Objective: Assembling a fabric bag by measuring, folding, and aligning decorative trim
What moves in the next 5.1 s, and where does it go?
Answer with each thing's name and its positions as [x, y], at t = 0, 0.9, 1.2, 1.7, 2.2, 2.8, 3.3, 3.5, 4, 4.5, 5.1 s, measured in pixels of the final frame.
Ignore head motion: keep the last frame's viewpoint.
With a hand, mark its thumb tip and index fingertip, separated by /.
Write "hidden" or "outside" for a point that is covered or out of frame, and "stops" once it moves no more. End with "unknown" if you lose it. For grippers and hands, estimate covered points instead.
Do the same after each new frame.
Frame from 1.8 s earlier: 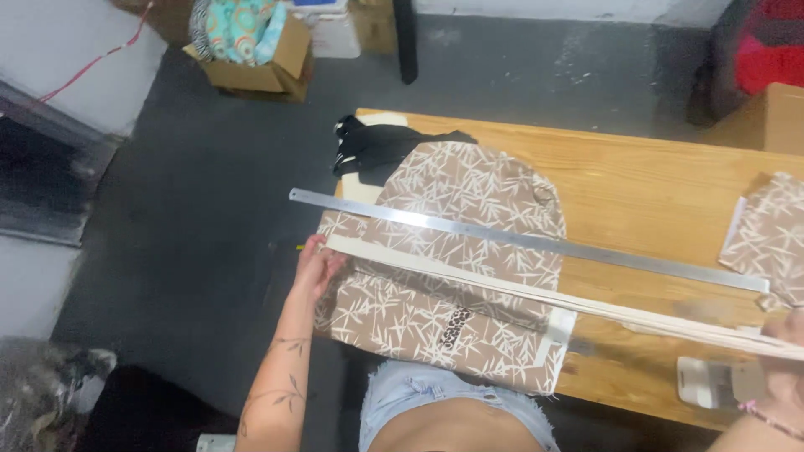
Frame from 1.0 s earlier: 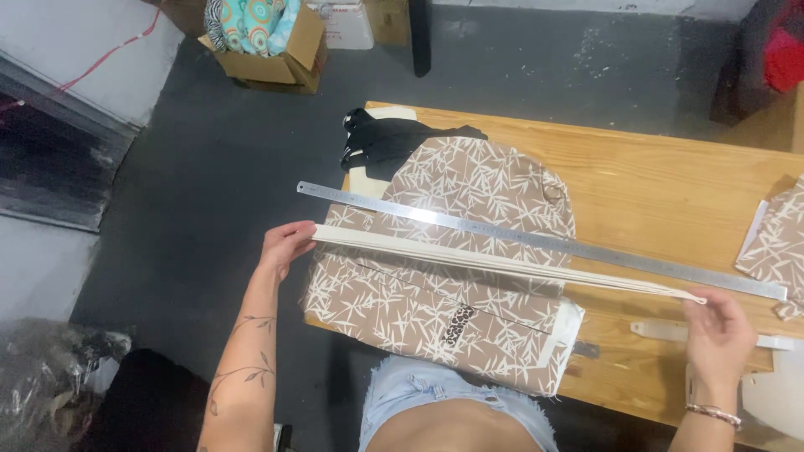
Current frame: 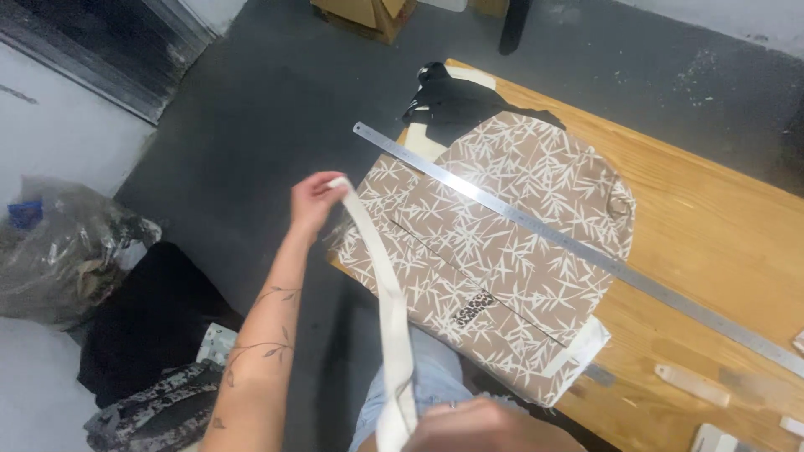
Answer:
cream webbing strap bundle: [394, 324] [414, 277] [411, 272] [417, 286] [418, 287] [417, 279] [412, 279] [414, 280] [416, 281] [414, 276] [415, 336]
left hand: [347, 191]/[343, 176] [447, 226]/[451, 213] [439, 229]/[433, 213] [391, 350]/[394, 352] [387, 339]/[391, 346] [377, 316]/[371, 312] [454, 226]/[464, 215] [458, 230]/[465, 216] [453, 226]/[451, 220] [449, 228]/[448, 219] [448, 227]/[445, 218]
right hand: outside [446, 224]/[449, 215] [437, 228]/[439, 217] [458, 225]/[464, 219] [460, 228]/[465, 221] [456, 229]/[461, 222] [455, 228]/[459, 220] [454, 232]/[458, 223] [449, 231]/[454, 225] [449, 238]/[455, 233] [514, 333]/[528, 331]

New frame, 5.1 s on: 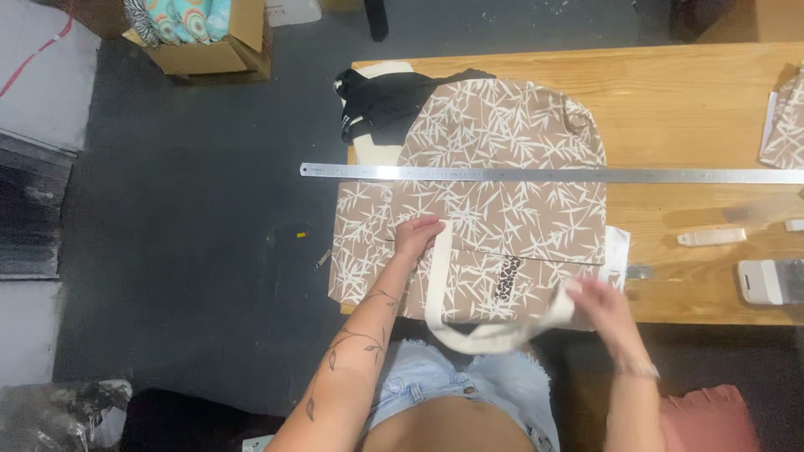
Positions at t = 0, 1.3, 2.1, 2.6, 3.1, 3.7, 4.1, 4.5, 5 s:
left hand: [446, 225]/[435, 217] [446, 226]/[440, 217] [437, 236]/[435, 228] [438, 240]/[438, 229] [435, 237]/[433, 226] [435, 231]/[434, 232] [434, 226]/[433, 223] [431, 229]/[430, 235] [432, 226]/[430, 234]
right hand: [566, 288]/[572, 279] [530, 238]/[543, 231] [530, 248]/[538, 240] stops

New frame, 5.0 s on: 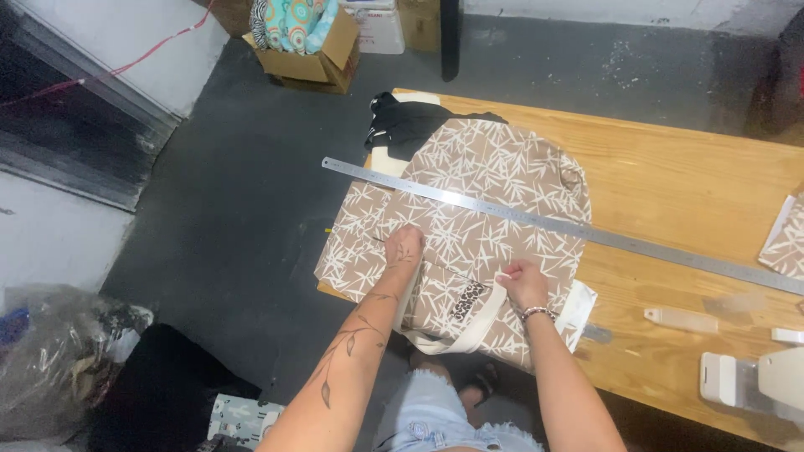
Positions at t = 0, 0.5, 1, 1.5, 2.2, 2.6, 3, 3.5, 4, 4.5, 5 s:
cream webbing strap bundle: [435, 348] [432, 344] [432, 344] [431, 347] [454, 337] [480, 262] [483, 268] [392, 214] outside outside outside
left hand: [418, 237]/[415, 245] [419, 240]/[422, 247] [419, 238]/[421, 242] [420, 246]/[421, 239] [330, 226]/[335, 213] [272, 217]/[276, 212] [287, 225]/[292, 220] [86, 232]/[89, 226] outside outside outside
right hand: [498, 279]/[505, 274] [498, 279]/[505, 273] [498, 280]/[505, 274] [498, 282]/[504, 275] [597, 295]/[599, 287] [702, 291]/[702, 283] [683, 299]/[684, 294] [677, 311]/[671, 309] [701, 443]/[666, 429] outside outside

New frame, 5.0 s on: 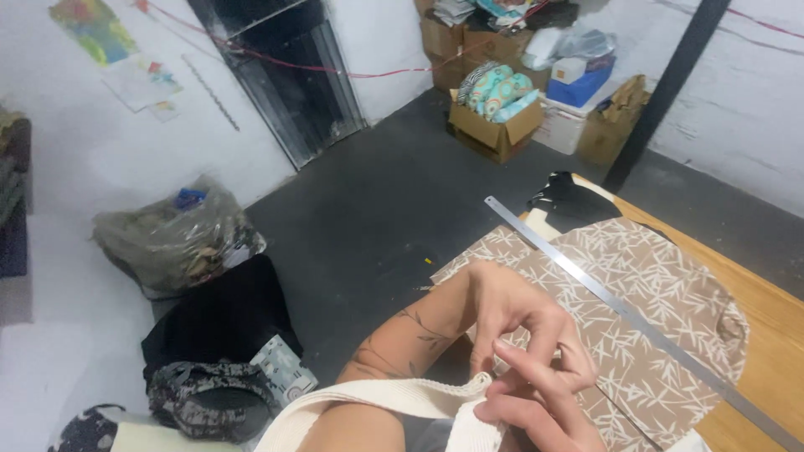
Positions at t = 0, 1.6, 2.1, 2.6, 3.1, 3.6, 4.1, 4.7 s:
cream webbing strap bundle: [364, 393] outside outside outside [496, 415] [527, 343] [560, 356] [583, 391]
right hand: [492, 424]/[472, 411] outside outside [501, 451]/[501, 437] [587, 379]/[594, 373] [723, 425]/[730, 422] outside outside

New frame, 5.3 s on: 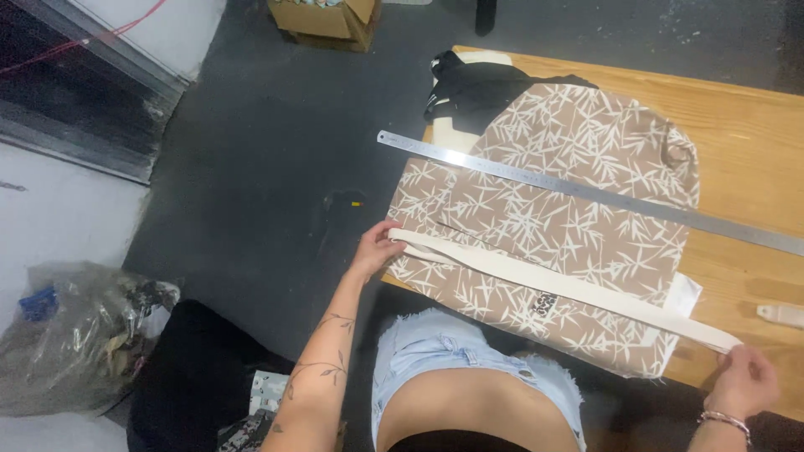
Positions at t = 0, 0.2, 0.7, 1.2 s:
cream webbing strap bundle: [559, 284] [558, 281] [553, 266] [596, 244]
left hand: [405, 246]/[403, 228] [401, 241]/[401, 224] [386, 221]/[379, 204] [398, 193]/[403, 176]
right hand: [739, 348]/[742, 348] [737, 342]/[754, 345] [749, 333]/[773, 332] [795, 301]/outside

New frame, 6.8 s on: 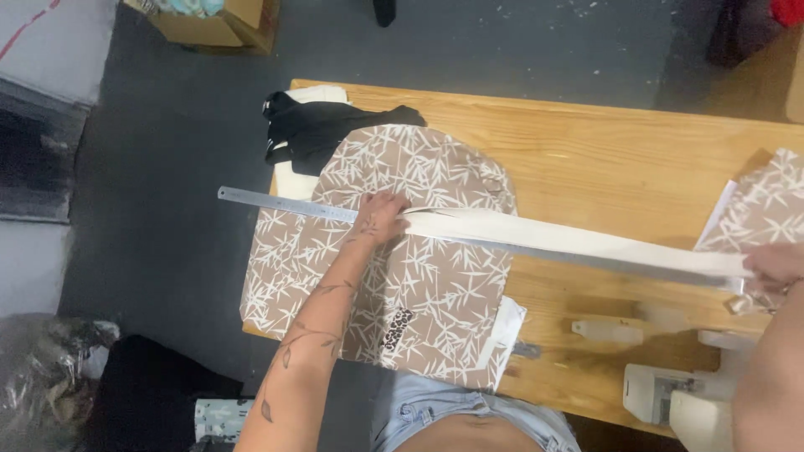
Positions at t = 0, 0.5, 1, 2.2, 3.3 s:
cream webbing strap bundle: [578, 242] [616, 150] [577, 133] [504, 175] [504, 175]
left hand: [407, 223]/[405, 210] [414, 121]/[411, 119] [417, 106]/[403, 82] [350, 298]/[338, 264] [347, 300]/[338, 267]
right hand: [739, 264]/[736, 271] outside [742, 161]/[750, 149] [409, 340]/[415, 334] outside

